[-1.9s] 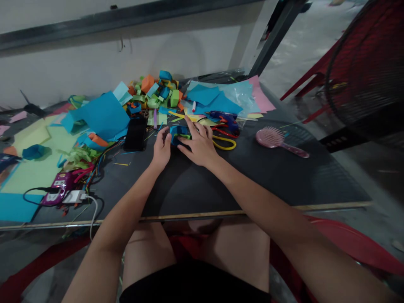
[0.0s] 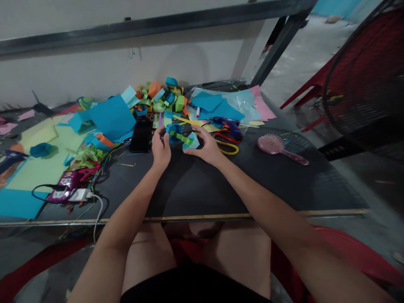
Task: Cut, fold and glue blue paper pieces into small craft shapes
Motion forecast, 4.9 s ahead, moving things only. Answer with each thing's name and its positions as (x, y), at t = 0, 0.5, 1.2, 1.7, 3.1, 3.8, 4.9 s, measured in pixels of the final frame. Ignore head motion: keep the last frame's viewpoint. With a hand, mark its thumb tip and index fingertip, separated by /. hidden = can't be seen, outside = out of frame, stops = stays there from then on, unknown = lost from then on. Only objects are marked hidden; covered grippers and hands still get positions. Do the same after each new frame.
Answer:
small blue paper box: (182, 137) (190, 138) (189, 139) (188, 140) (176, 135) (184, 147) (182, 148)
purple pen: (160, 120) (160, 120) (160, 120) (160, 120) (160, 120) (160, 120) (168, 105)
left hand: (167, 133)/(164, 127) (183, 141)/(184, 131) (179, 139)/(182, 131) (182, 140)/(188, 132) (166, 134)/(184, 130) (190, 153)/(185, 137) (163, 119)/(163, 120)
right hand: (184, 152)/(190, 125) (183, 150)/(191, 122) (183, 150)/(192, 120) (185, 152)/(193, 119) (177, 159)/(179, 129) (193, 143)/(198, 119) (194, 137)/(192, 123)

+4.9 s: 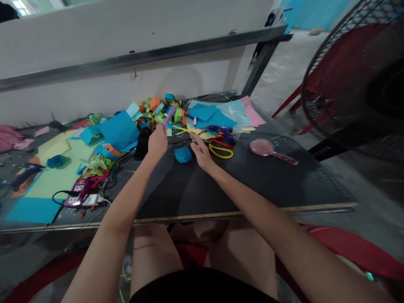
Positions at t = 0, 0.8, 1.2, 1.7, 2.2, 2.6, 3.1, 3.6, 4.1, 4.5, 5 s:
purple pen: (169, 118) (203, 151) (201, 145) (197, 146) (196, 148) (199, 147) (197, 149) stops
left hand: (165, 129)/(164, 130) (187, 155)/(175, 163) (174, 147)/(176, 145) (187, 169)/(180, 148) (186, 170)/(179, 154) (186, 165)/(179, 152) (188, 168)/(180, 155) stops
right hand: (192, 144)/(190, 132) (206, 139)/(201, 152) (202, 133)/(194, 143) (196, 135)/(188, 147) (195, 135)/(187, 149) (188, 144)/(192, 150) (184, 147)/(190, 153) stops

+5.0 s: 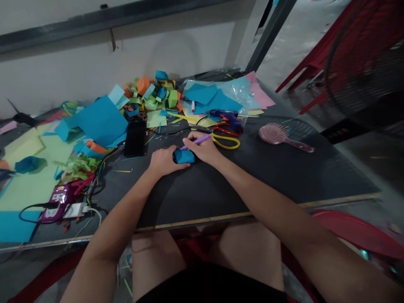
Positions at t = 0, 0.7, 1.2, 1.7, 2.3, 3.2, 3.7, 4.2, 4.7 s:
right hand: (183, 139)/(190, 147) (185, 138)/(194, 146) (190, 137)/(196, 144) (190, 137)/(196, 144) (190, 137)/(196, 143) (184, 145)/(194, 150) (191, 140)/(200, 146) (184, 145)/(194, 150) (191, 139)/(199, 145)

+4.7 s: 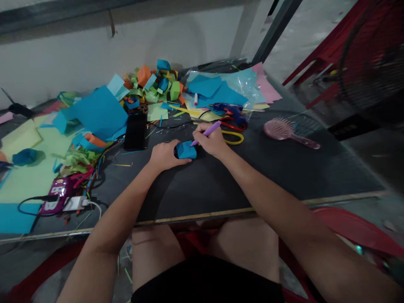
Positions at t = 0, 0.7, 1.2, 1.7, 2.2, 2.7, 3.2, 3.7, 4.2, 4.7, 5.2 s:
purple pen: (207, 133) (203, 137) (200, 139) (216, 123) (214, 124) (202, 124) (196, 132) (199, 136) (199, 139) (193, 130) (172, 134)
black smartphone: (135, 131) (135, 131) (135, 131) (135, 131) (135, 131) (135, 131) (135, 131) (135, 131) (135, 131) (135, 131) (135, 123)
left hand: (190, 161)/(179, 145) (190, 161)/(179, 145) (190, 161)/(178, 144) (190, 158)/(178, 141) (161, 135)/(161, 124) (168, 131)/(169, 128) (176, 139)/(177, 135) (182, 146)/(183, 139) (183, 149)/(185, 142) (177, 140)/(177, 134) (140, 133)/(142, 129)
right hand: (193, 133)/(201, 140) (189, 138)/(199, 144) (186, 139)/(195, 145) (208, 113)/(201, 123) (203, 115)/(202, 126) (212, 112)/(196, 123) (203, 122)/(199, 130) (196, 128)/(194, 137) (196, 130)/(193, 141) (198, 123)/(196, 132) (192, 128)/(192, 135)

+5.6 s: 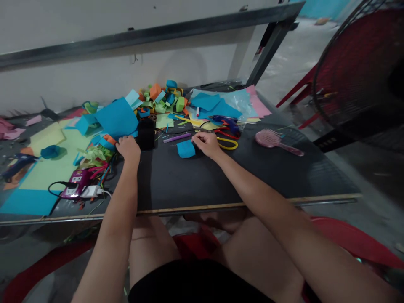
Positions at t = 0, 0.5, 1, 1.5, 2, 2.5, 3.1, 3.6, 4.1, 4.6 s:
large blue paper sheet: (117, 119) (117, 119) (117, 119) (117, 119) (117, 119) (117, 119) (133, 105) (139, 107) stops
left hand: (130, 141)/(131, 139) (134, 137)/(134, 136) (133, 140)/(134, 136) (126, 142)/(129, 138) (132, 141)/(123, 137) (128, 139)/(128, 140) (137, 142)/(133, 123) (134, 140)/(119, 134) (136, 138)/(132, 133) (134, 134)/(130, 133)
right hand: (192, 137)/(192, 143) (195, 136)/(194, 141) (194, 137)/(193, 142) (194, 138)/(193, 143) (192, 140)/(192, 144) (189, 142)/(190, 147) (188, 144)/(190, 148) (189, 144)/(190, 148) (189, 143)/(191, 148) (185, 153)/(185, 141)

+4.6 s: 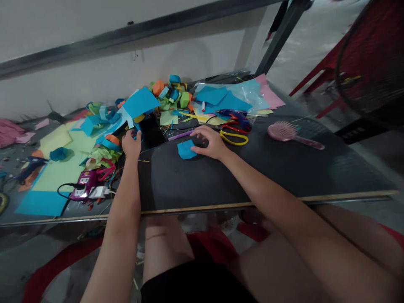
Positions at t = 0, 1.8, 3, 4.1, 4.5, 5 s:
small blue paper box: (187, 150) (207, 130) stops
small blue paper piece: (136, 132) (184, 144) (189, 135) (190, 141) (188, 146) (179, 140)
left hand: (138, 133)/(134, 132) (177, 137)/(173, 135) (181, 140)/(179, 139) (182, 139)/(179, 130) (187, 139)/(183, 140) (175, 132)/(172, 137)

